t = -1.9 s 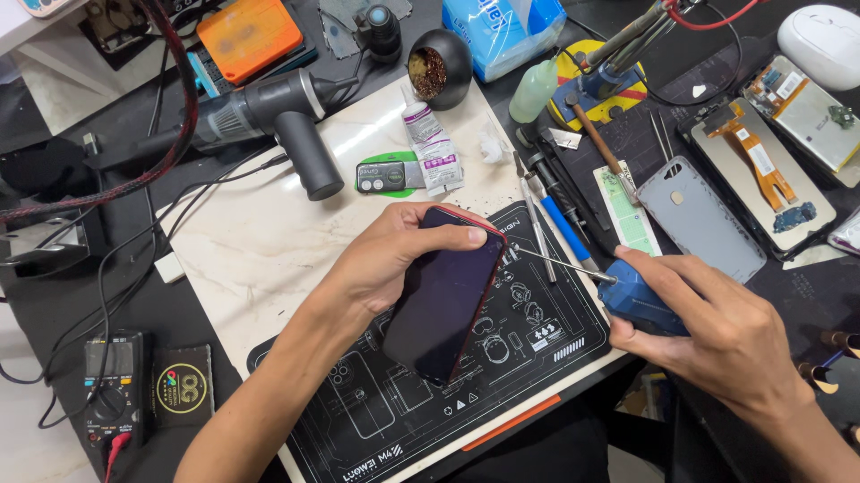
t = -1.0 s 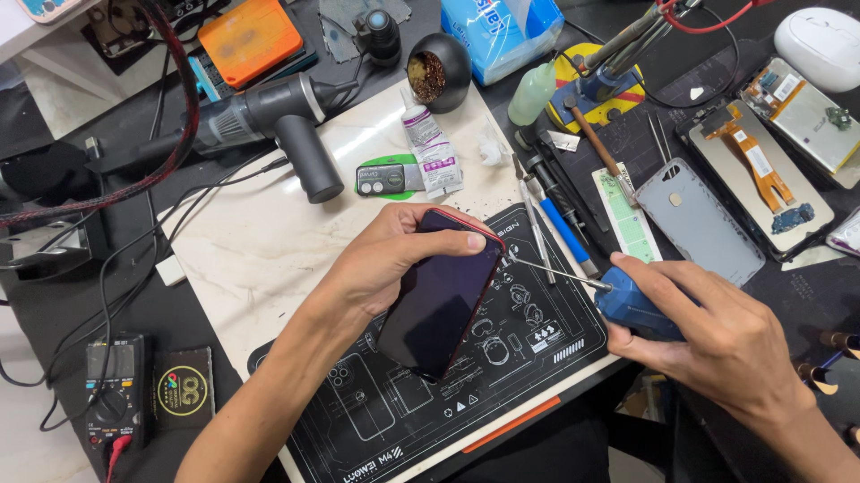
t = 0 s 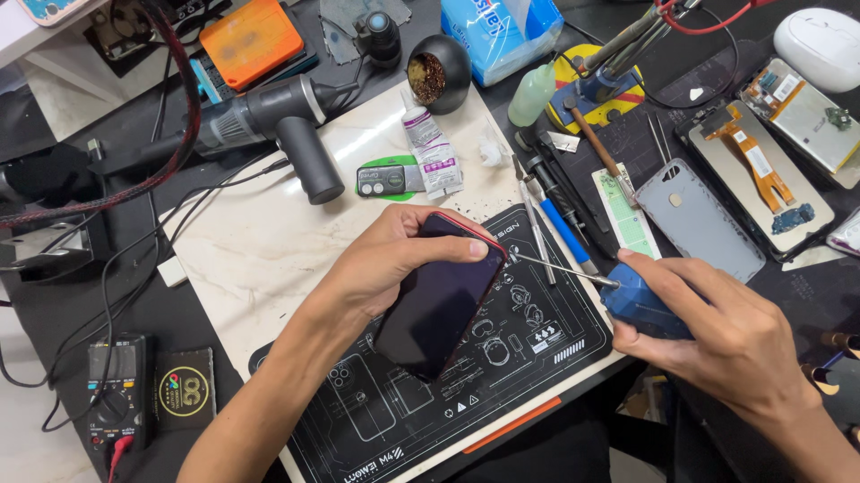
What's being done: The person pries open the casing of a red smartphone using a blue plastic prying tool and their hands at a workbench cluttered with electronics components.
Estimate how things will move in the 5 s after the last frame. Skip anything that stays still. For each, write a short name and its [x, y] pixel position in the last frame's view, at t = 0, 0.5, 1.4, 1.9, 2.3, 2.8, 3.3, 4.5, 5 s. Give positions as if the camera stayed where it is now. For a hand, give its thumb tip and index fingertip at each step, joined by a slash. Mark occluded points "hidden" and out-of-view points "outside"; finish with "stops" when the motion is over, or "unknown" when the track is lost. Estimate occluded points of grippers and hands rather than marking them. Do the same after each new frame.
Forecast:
blue tool with metal shaft: [645, 305] [642, 303] [630, 308] [629, 311] [633, 307] [633, 306] [632, 307] [631, 310] [627, 313]
right hand: [617, 323]/[628, 256] [618, 328]/[626, 256] [606, 334]/[611, 265] [608, 334]/[612, 269] [613, 332]/[618, 260] [610, 331]/[617, 259] [611, 334]/[617, 260] [610, 332]/[613, 264] [605, 339]/[607, 272]

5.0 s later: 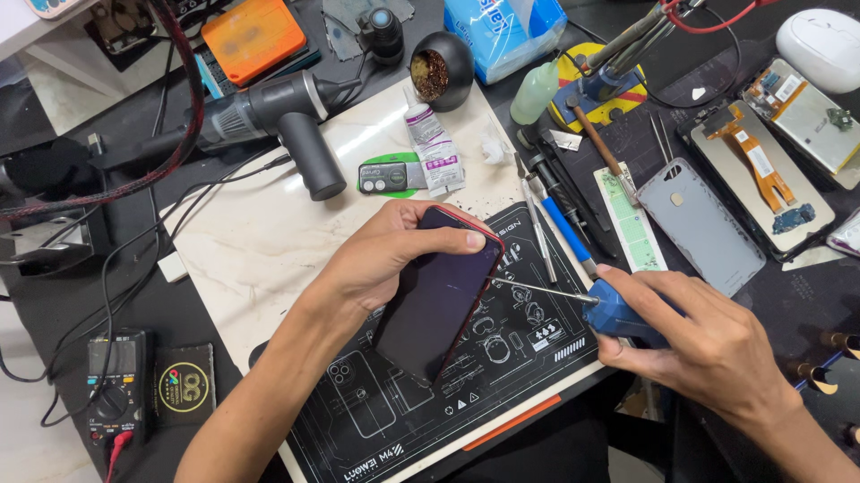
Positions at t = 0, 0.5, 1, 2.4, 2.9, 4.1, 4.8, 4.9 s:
red smartphone: [437, 295] [440, 299] [442, 297] [453, 301] [461, 308] [543, 304] [460, 300] [458, 297]
blue tool with metal shaft: [628, 313] [631, 308] [629, 315] [770, 325] [768, 317] [752, 306] stops
white and purple glue tube: [847, 236] [847, 236] [847, 236] [847, 236] [847, 236] [859, 253] [592, 227] [574, 213]
left hand: [476, 247]/[483, 237] [478, 249]/[488, 241] [478, 246]/[488, 238] [459, 198]/[501, 238] [424, 184]/[511, 243] [535, 242]/[587, 230] [441, 246]/[475, 216] [436, 247]/[461, 217]
right hand: [605, 339]/[608, 272] [603, 335]/[615, 263] [602, 339]/[608, 271] [712, 296]/[762, 246] [706, 288]/[771, 229] outside [590, 217]/[586, 198] [577, 203]/[578, 184]

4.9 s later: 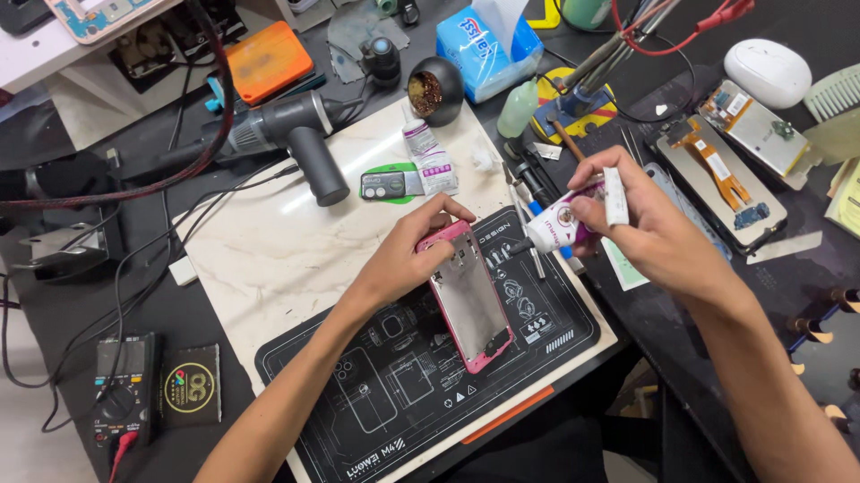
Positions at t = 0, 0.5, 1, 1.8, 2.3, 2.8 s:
red smartphone: [465, 298] [466, 307] [473, 314] stops
white and purple glue tube: [571, 219] [538, 217] [530, 219] [531, 226] [569, 183] [573, 177]
left hand: [446, 250]/[467, 223] [458, 257]/[457, 233] [480, 234]/[484, 207] [489, 233]/[495, 211] [446, 203]/[435, 155] [447, 198]/[452, 157]
right hand: [575, 208]/[575, 191] [573, 217]/[555, 214] [550, 233]/[553, 222] [537, 245]/[538, 201] [560, 199]/[577, 171] [561, 206]/[587, 156]

